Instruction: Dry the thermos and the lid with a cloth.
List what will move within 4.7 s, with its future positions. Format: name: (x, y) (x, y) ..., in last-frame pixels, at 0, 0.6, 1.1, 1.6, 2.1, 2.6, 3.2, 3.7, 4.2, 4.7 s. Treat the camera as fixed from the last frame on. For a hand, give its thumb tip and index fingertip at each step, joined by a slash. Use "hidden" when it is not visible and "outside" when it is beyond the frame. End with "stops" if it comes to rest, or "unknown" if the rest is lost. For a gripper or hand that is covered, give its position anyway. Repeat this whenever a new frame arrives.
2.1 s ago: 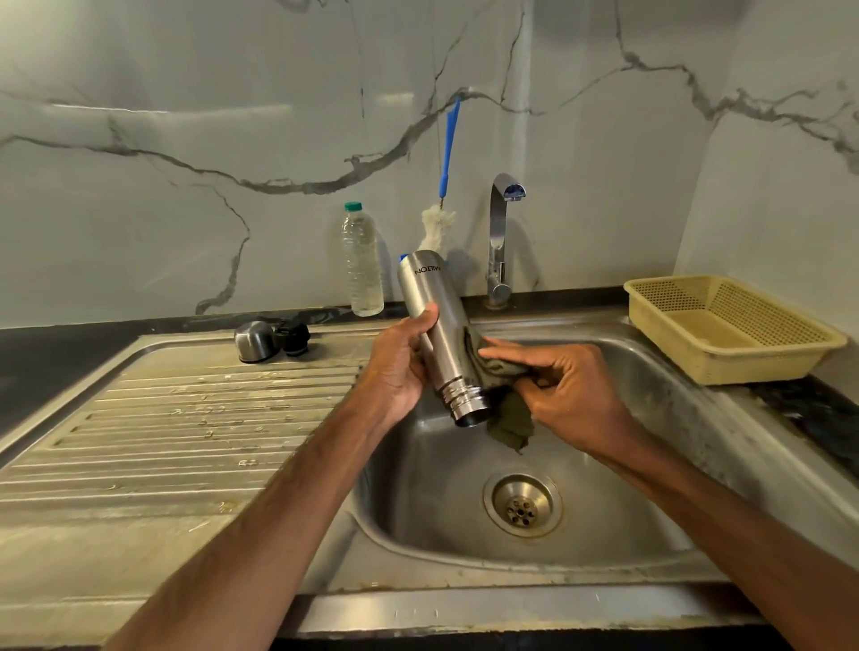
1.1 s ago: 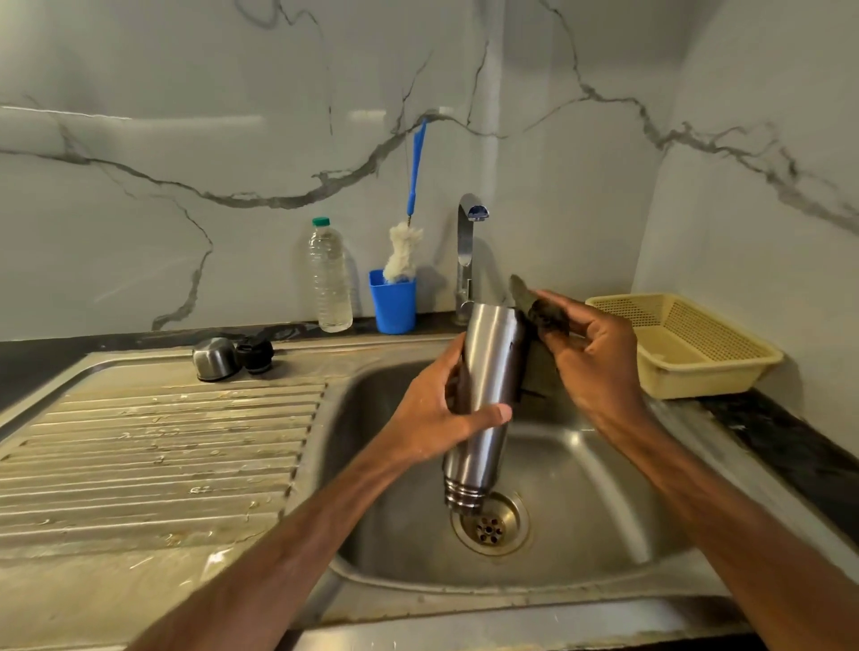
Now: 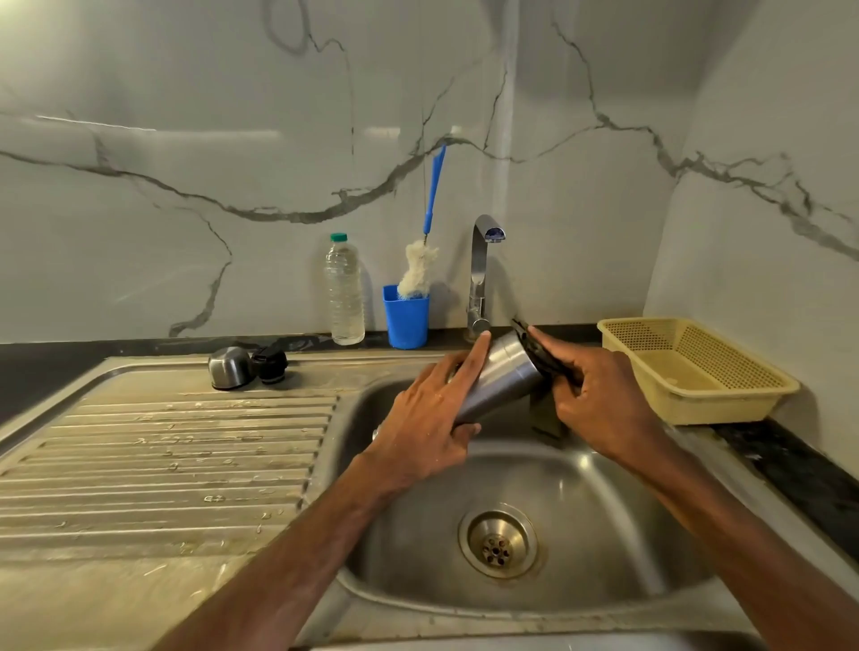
stainless steel thermos body: (472, 389) (477, 397) (455, 378) (443, 393) (482, 386) (411, 355) (416, 353) (411, 336) (401, 361) (403, 355)
olive green cloth: (545, 376) (545, 368) (534, 402) (496, 346) (571, 420) (498, 394) (510, 411) (496, 417) (525, 333) (502, 359)
left hand: (485, 429)/(481, 329) (489, 432)/(500, 343) (483, 418)/(461, 321) (487, 430)/(467, 329) (510, 420)/(487, 333) (430, 345)/(396, 344) (428, 341)/(408, 338) (427, 334)/(392, 320) (418, 332)/(396, 352) (425, 341)/(384, 352)
right hand: (553, 379)/(534, 320) (569, 372)/(518, 332) (530, 385)/(539, 332) (527, 401)/(499, 338) (568, 390)/(538, 350) (497, 402)/(478, 362) (510, 363)/(495, 350) (511, 387)/(499, 376) (501, 407)/(529, 308) (514, 421)/(497, 338)

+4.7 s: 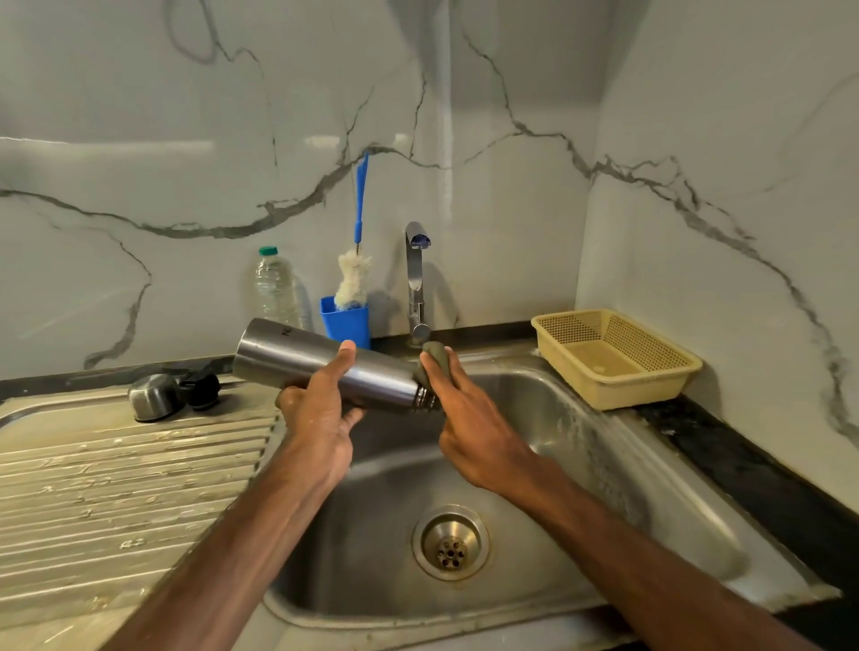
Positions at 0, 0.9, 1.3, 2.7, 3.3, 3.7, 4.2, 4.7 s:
stainless steel thermos body: (336, 368) (285, 340) (229, 293) (257, 329) stops
olive green cloth: (435, 362) (425, 448) (348, 424) (345, 454) (358, 453) (352, 453) (332, 466) (349, 458)
black thermos stopper: (200, 389) (200, 389) (200, 389) (200, 389) (200, 389) (200, 388) (201, 387) (195, 369)
left hand: (357, 351)/(317, 366) (300, 324)/(264, 326) (269, 295)/(201, 268) (221, 358)/(273, 355) (222, 358)/(281, 351) (241, 363)/(281, 346) (211, 395)/(194, 366) (219, 390)/(192, 355)
right hand: (451, 422)/(428, 342) (422, 421)/(401, 389) (347, 394)/(334, 369) (355, 423)/(335, 419) (360, 424)/(342, 426) (357, 424)/(340, 416) (327, 442)/(325, 423) (348, 435)/(340, 431)

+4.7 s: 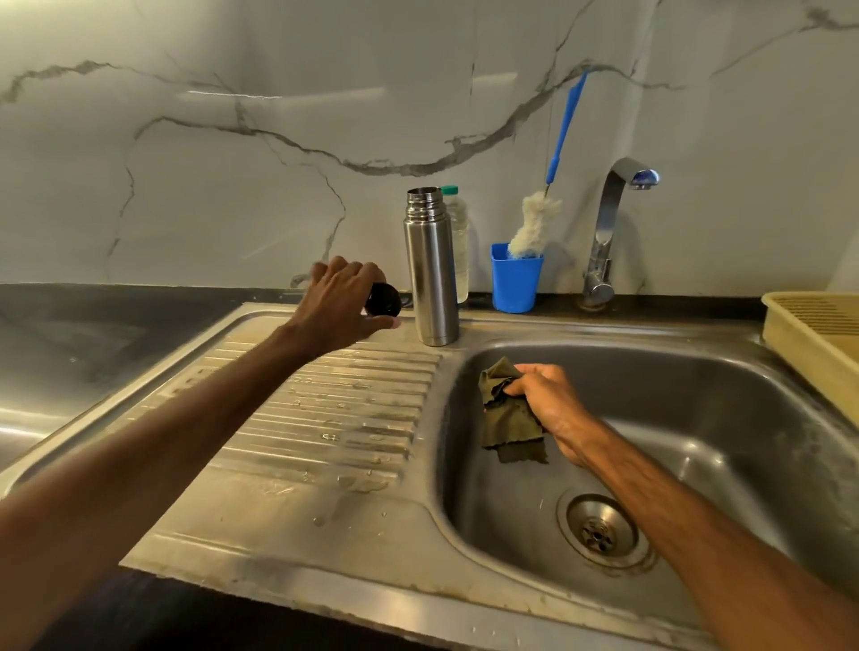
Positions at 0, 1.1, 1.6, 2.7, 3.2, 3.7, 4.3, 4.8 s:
olive green cloth: (509, 412) (659, 380) (659, 402) (609, 378) (621, 412) (637, 432) (590, 413) (614, 410)
black thermos stopper: (381, 299) (578, 382) (562, 360) (572, 379) (586, 378) (611, 382) (555, 348) (584, 385)
left hand: (398, 322)/(379, 286) (596, 407)/(579, 357) (573, 363)/(570, 353) (609, 394)/(601, 376) (595, 374)/(578, 373) (596, 384)/(594, 365) (570, 349)/(549, 333) (588, 383)/(577, 361)
right hand: (512, 390)/(502, 383) (647, 353)/(657, 331) (647, 359)/(648, 356) (639, 383)/(588, 333) (631, 385)/(600, 328) (629, 387)/(602, 353) (594, 393)/(572, 367) (626, 385)/(581, 339)

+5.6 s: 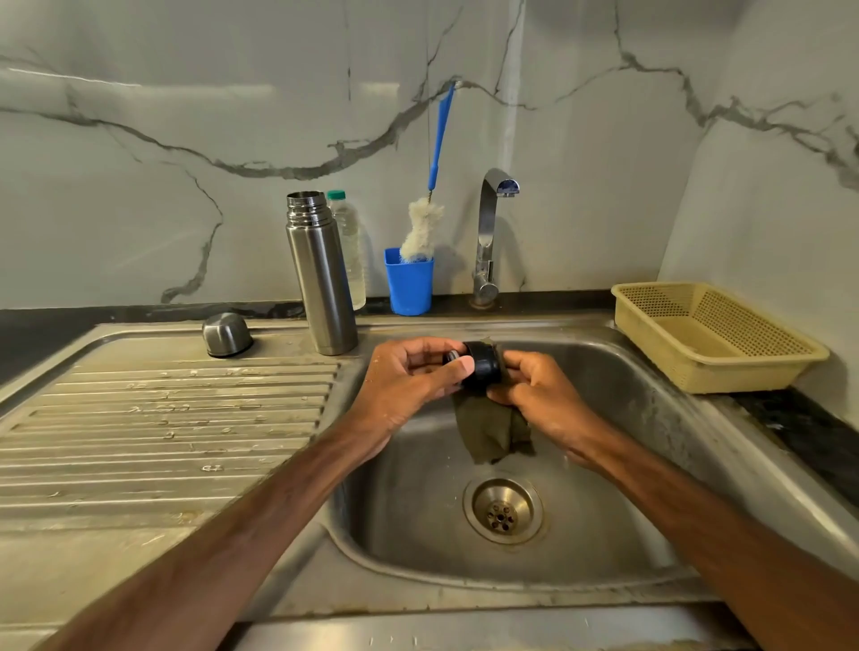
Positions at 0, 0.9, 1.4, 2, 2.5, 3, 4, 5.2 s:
olive green cloth: (489, 416) (470, 415) (420, 389) (381, 394) (379, 395) (379, 393) (460, 382) (469, 386)
black thermos stopper: (478, 365) (413, 341) (343, 317) (265, 331) (282, 333) stops
steel cup-shaped thermos lid: (225, 334) (225, 334) (225, 334) (225, 334) (225, 334) (231, 328) (336, 348) (439, 369)
left hand: (465, 370)/(460, 350) (399, 345)/(399, 335) (333, 332)/(347, 330) (280, 324)/(266, 311) (295, 321)/(280, 312) (247, 344)/(219, 323) (349, 355)/(347, 344) (447, 366)/(454, 380)
right hand: (495, 393)/(472, 363) (477, 396)/(461, 376) (425, 373)/(419, 360) (392, 378)/(385, 362) (390, 374)/(383, 358) (391, 374)/(384, 361) (468, 367)/(451, 367) (481, 384)/(453, 342)

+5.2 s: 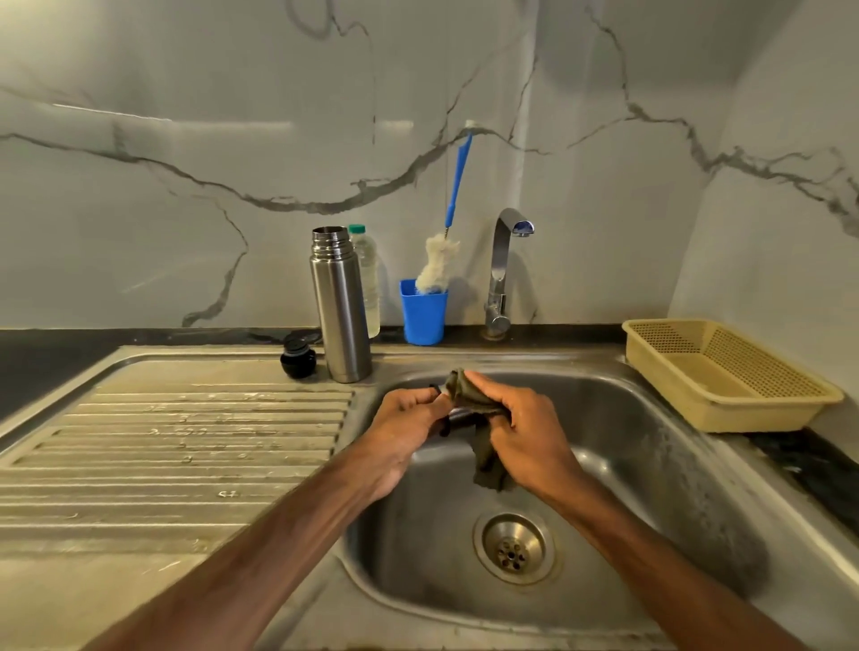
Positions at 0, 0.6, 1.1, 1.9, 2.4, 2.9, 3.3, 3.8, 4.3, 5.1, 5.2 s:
olive green cloth: (483, 419) (489, 431) (493, 398) (511, 436) (477, 442) (473, 449) (448, 449) (467, 411) (484, 428) (477, 425) (492, 425)
steel cup-shaped thermos lid: (452, 400) (455, 399) (472, 402) (480, 411) (471, 370) (452, 375) (420, 400) (453, 433) (453, 439) (442, 401) (454, 397)
left hand: (462, 398)/(468, 412) (459, 388)/(468, 400) (472, 396)/(486, 404) (468, 405)/(483, 400) (466, 387)/(472, 394) (465, 386)/(467, 405) (433, 395)/(445, 422) (452, 406)/(456, 411) (453, 411)/(455, 411) (445, 384)/(451, 395) (452, 386)/(458, 388)
right hand: (495, 417)/(468, 375) (492, 413)/(470, 379) (505, 410)/(473, 356) (504, 411)/(472, 378) (485, 416)/(465, 391) (480, 424)/(461, 405) (458, 460)/(434, 435) (485, 437)/(449, 384) (475, 430)/(442, 399) (481, 416)/(475, 357) (495, 412)/(473, 383)

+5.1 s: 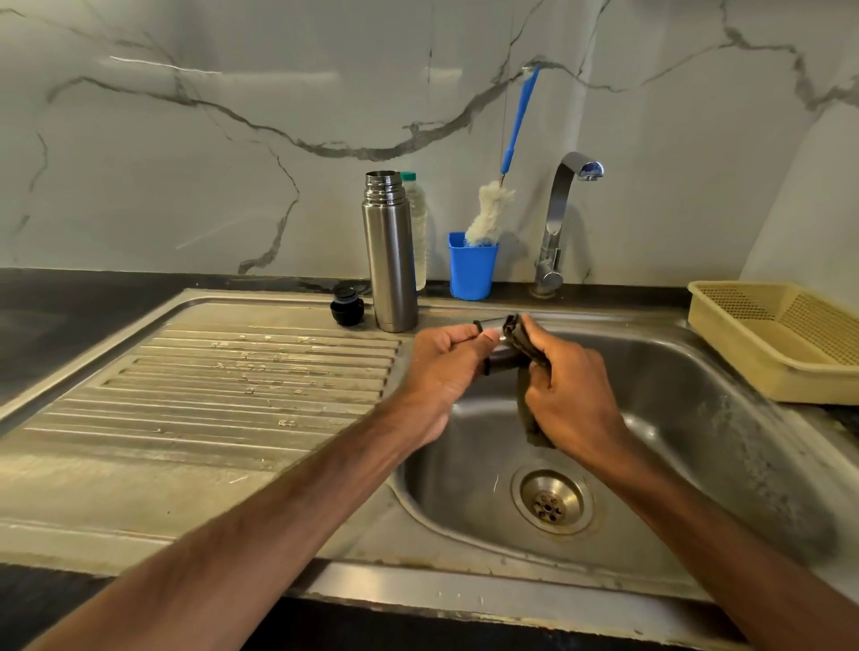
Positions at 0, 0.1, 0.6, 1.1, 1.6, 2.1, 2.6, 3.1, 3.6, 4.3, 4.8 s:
olive green cloth: (528, 376) (543, 377) (529, 376) (536, 391) (532, 359) (549, 392) (519, 406) (501, 416) (540, 407) (424, 371) (431, 386)
steel cup-shaped thermos lid: (498, 345) (512, 341) (494, 339) (511, 351) (512, 377) (516, 370) (507, 322) (464, 330) (504, 361) (327, 320) (301, 304)
left hand: (497, 334)/(502, 345) (505, 335)/(510, 338) (492, 330)/(497, 341) (504, 342)/(505, 343) (516, 366)/(524, 365) (506, 360)/(515, 349) (510, 340)/(514, 321) (485, 349)/(482, 358) (500, 354)/(505, 362) (325, 330)/(339, 322) (288, 316)/(300, 321)
right hand: (532, 367)/(530, 308) (547, 364)/(526, 334) (538, 373)/(525, 324) (545, 372)/(532, 322) (547, 381)/(514, 325) (543, 370)/(507, 326) (530, 386)/(507, 363) (504, 398)/(476, 362) (540, 394)/(513, 377) (433, 354)/(408, 337) (436, 364)/(427, 341)

